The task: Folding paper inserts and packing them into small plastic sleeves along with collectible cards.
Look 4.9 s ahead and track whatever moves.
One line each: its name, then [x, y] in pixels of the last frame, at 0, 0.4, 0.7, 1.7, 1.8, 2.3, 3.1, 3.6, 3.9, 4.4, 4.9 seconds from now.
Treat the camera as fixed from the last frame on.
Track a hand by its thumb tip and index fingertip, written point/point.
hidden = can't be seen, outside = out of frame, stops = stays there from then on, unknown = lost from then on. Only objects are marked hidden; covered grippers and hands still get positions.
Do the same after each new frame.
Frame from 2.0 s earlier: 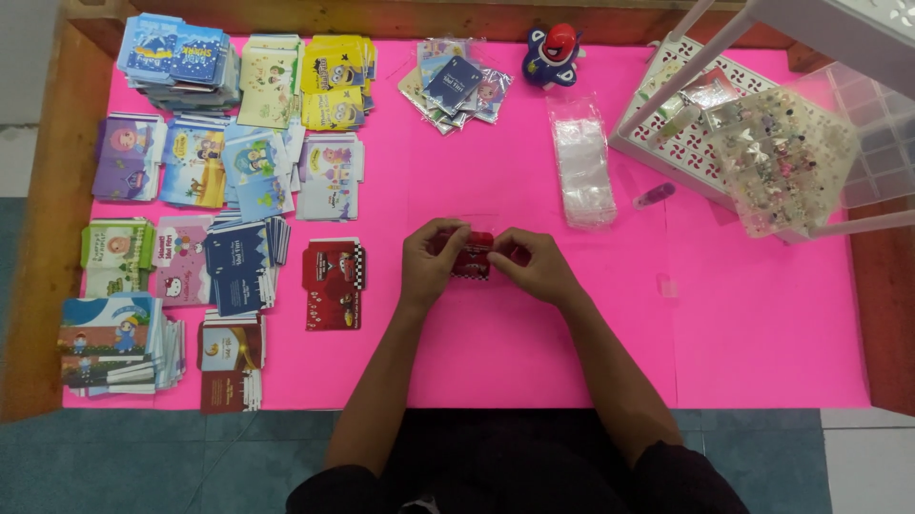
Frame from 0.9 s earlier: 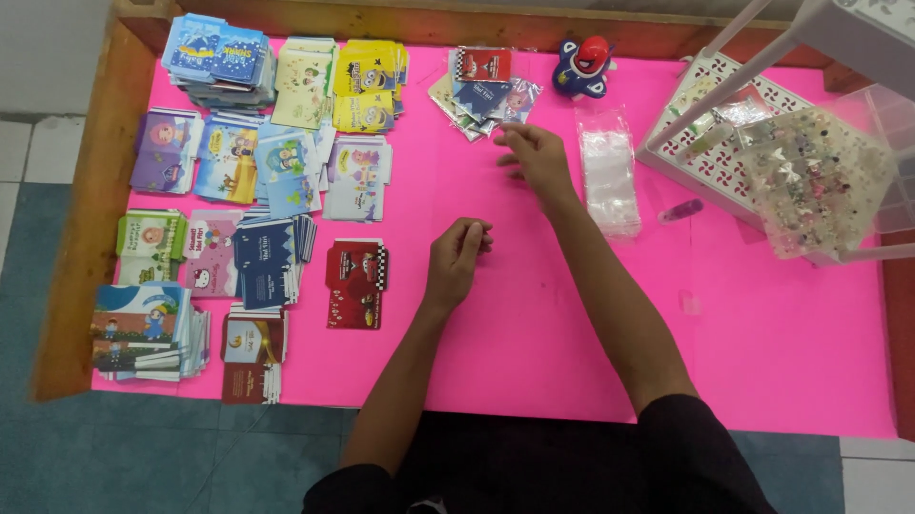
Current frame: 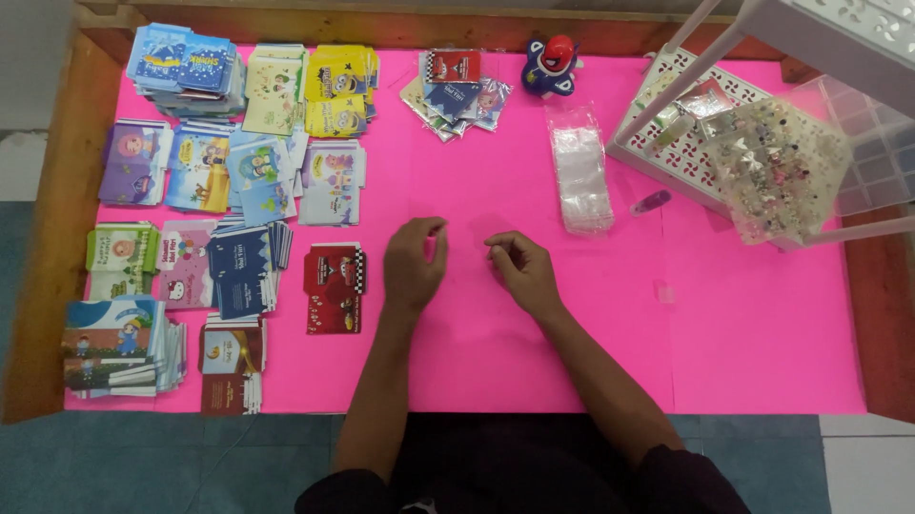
navy paper envelope with white inside: [239, 274] [243, 251] [242, 259] [477, 251] [479, 230] [477, 223] [488, 231] stops
left hand: [439, 231]/[442, 225] [279, 251]/[246, 242] [276, 258]/[265, 257] [475, 225]/[474, 206] [481, 233]/[476, 218] [484, 265]/[486, 258] [481, 270]/[479, 266] [480, 268]/[479, 261] [479, 266]/[477, 261] [478, 262]/[477, 255] [469, 259]/[477, 252]
right hand: [495, 252]/[484, 245] [494, 251]/[483, 244] [493, 251]/[482, 245] [508, 246]/[505, 239] [512, 241]/[509, 232] [498, 262]/[502, 252] [495, 268]/[498, 265] [494, 265]/[496, 260] [492, 265]/[496, 259] [493, 264]/[496, 259] [509, 267]/[504, 259]

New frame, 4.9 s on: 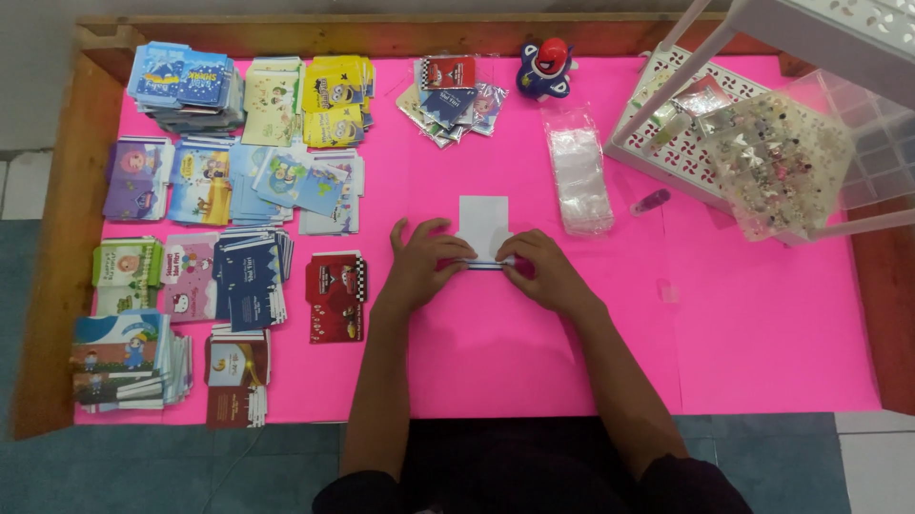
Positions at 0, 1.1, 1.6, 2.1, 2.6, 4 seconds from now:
navy paper envelope with white inside: [483, 234] [481, 229] [463, 222] [488, 218] stops
right hand: [506, 272]/[501, 264] [504, 267]/[497, 257] [520, 260]/[494, 231] [497, 253]/[491, 247] [495, 252]/[493, 249] [486, 253]/[490, 250]

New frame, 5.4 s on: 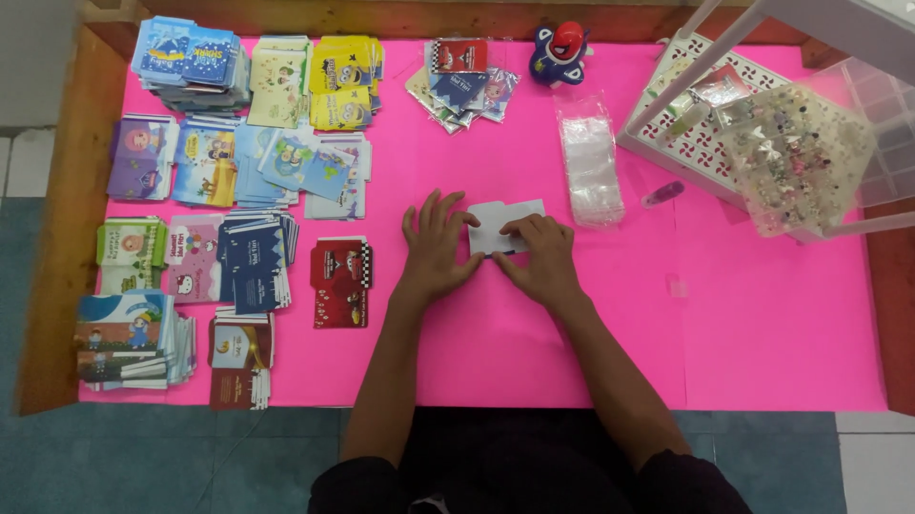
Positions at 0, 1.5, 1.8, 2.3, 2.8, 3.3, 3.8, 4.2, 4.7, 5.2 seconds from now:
left hand: [480, 258]/[473, 227] [482, 256]/[475, 234] [482, 256]/[475, 234] [483, 257]/[475, 235] [481, 256]/[476, 242] [484, 254]/[477, 243] [481, 251]/[479, 247] [480, 253]/[479, 248] [481, 253]/[480, 248] [485, 244]/[481, 232]
right hand: [493, 255]/[502, 234] [508, 241]/[516, 223] [513, 238]/[539, 211] [515, 239]/[520, 203] [528, 234]/[562, 197] [492, 263]/[495, 232] [498, 250]/[490, 230] [495, 249]/[487, 232] [489, 250]/[486, 231] [488, 253]/[487, 228]

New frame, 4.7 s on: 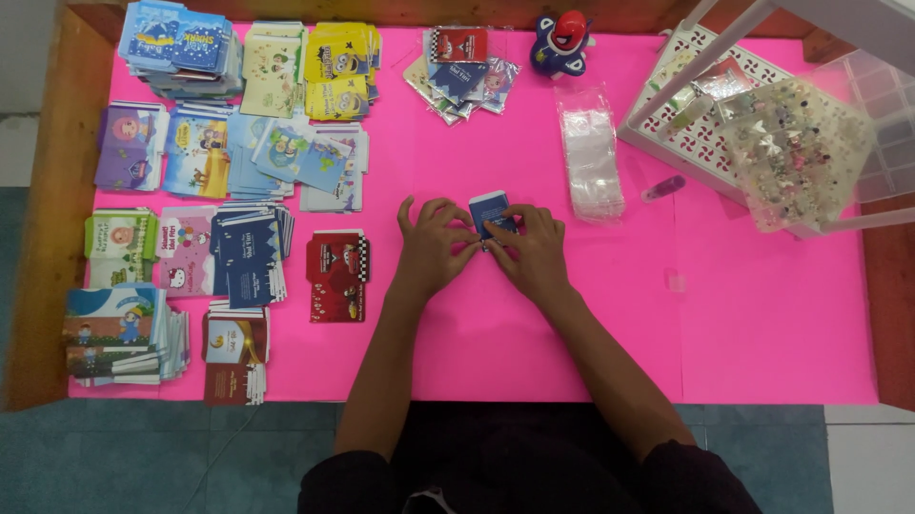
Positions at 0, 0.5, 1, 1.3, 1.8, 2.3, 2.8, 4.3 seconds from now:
navy paper envelope with white inside: [492, 217] [490, 216] [492, 219] [493, 219] [492, 221] [491, 219] [492, 221] [486, 241]
left hand: [479, 246]/[477, 241] [482, 236]/[478, 225] stops
right hand: [486, 242]/[484, 224] [486, 246]/[484, 221] [517, 233]/[515, 219] [516, 236]/[516, 232] [516, 240]/[512, 219] [515, 242]/[507, 200] [519, 245]/[508, 198] [502, 224]/[494, 214]

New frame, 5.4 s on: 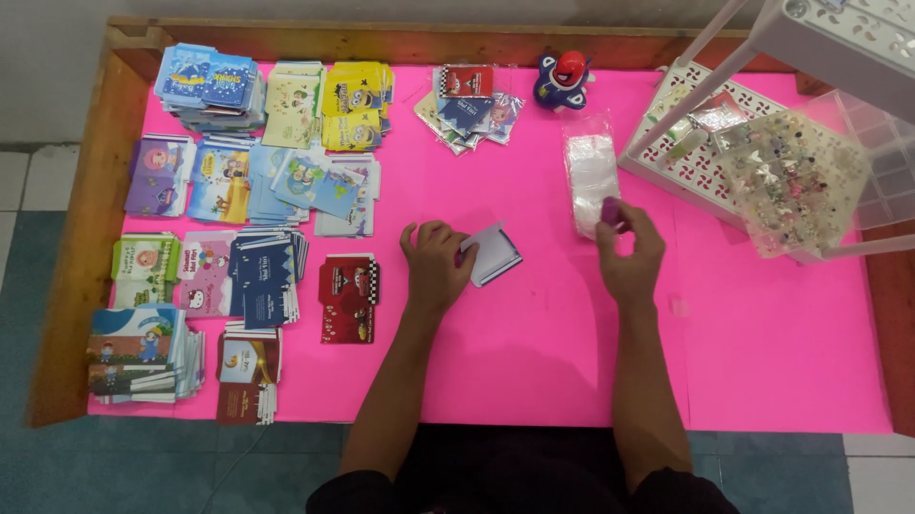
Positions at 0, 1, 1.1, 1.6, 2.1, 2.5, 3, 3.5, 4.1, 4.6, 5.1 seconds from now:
purple glue stick: [610, 216] [520, 264] [514, 275] [540, 250] [508, 277] [548, 247] [680, 206] stops
left hand: [475, 245]/[469, 241] [471, 241]/[465, 237] [471, 240]/[465, 236] [470, 237]/[464, 233] [470, 235]/[463, 232] [470, 236]/[465, 231] [471, 236]/[464, 232] [474, 236]/[468, 233] [468, 237]/[466, 231] [480, 245]/[480, 226] [479, 262]/[483, 244]
right hand: [600, 223]/[608, 205] [513, 275]/[517, 254] [504, 283]/[507, 264] [532, 257]/[535, 240] [500, 288]/[500, 268] [539, 251]/[537, 228] [666, 208]/[691, 200] [660, 214]/[699, 189] [526, 242]/[522, 234] [501, 257]/[504, 246] [521, 246]/[522, 240]

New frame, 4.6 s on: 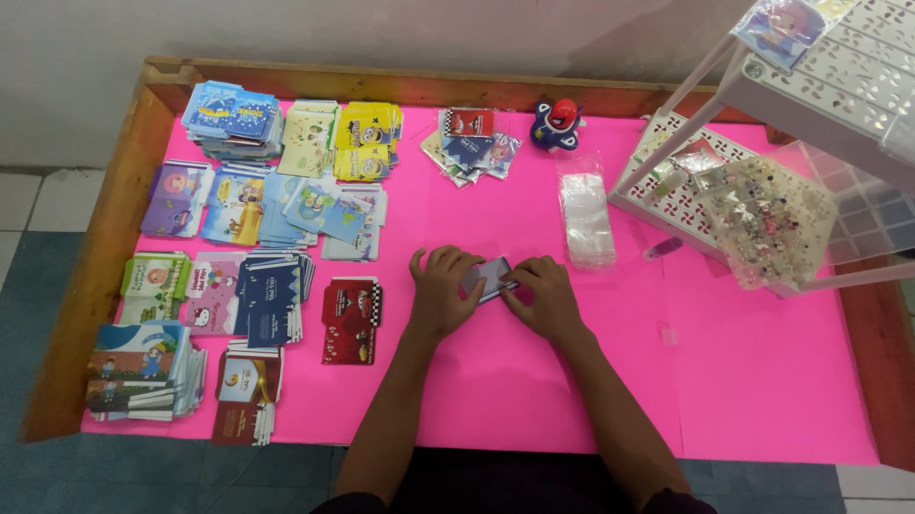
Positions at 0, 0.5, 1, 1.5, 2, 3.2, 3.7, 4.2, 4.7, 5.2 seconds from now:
navy paper envelope with white inside: [489, 278] [492, 281] [486, 280] [486, 280] [488, 282] [489, 283] [490, 268] [496, 274] [496, 273] [481, 259]
left hand: [483, 280]/[484, 262] [482, 296]/[486, 279] [494, 295]/[486, 291] [492, 296]/[489, 291] [483, 296]/[481, 283] [478, 296]/[478, 295] [502, 282]/[499, 289] [492, 279]/[491, 299] [493, 285]/[481, 298] [484, 271]/[475, 289]
right hand: [502, 293]/[506, 282] [521, 282]/[523, 276] [505, 292]/[507, 285] [507, 289]/[508, 283] [505, 293]/[500, 267] [499, 294]/[502, 264] [502, 283]/[507, 263] [509, 278]/[508, 273] [522, 268]/[523, 262] [595, 263]/[621, 226]

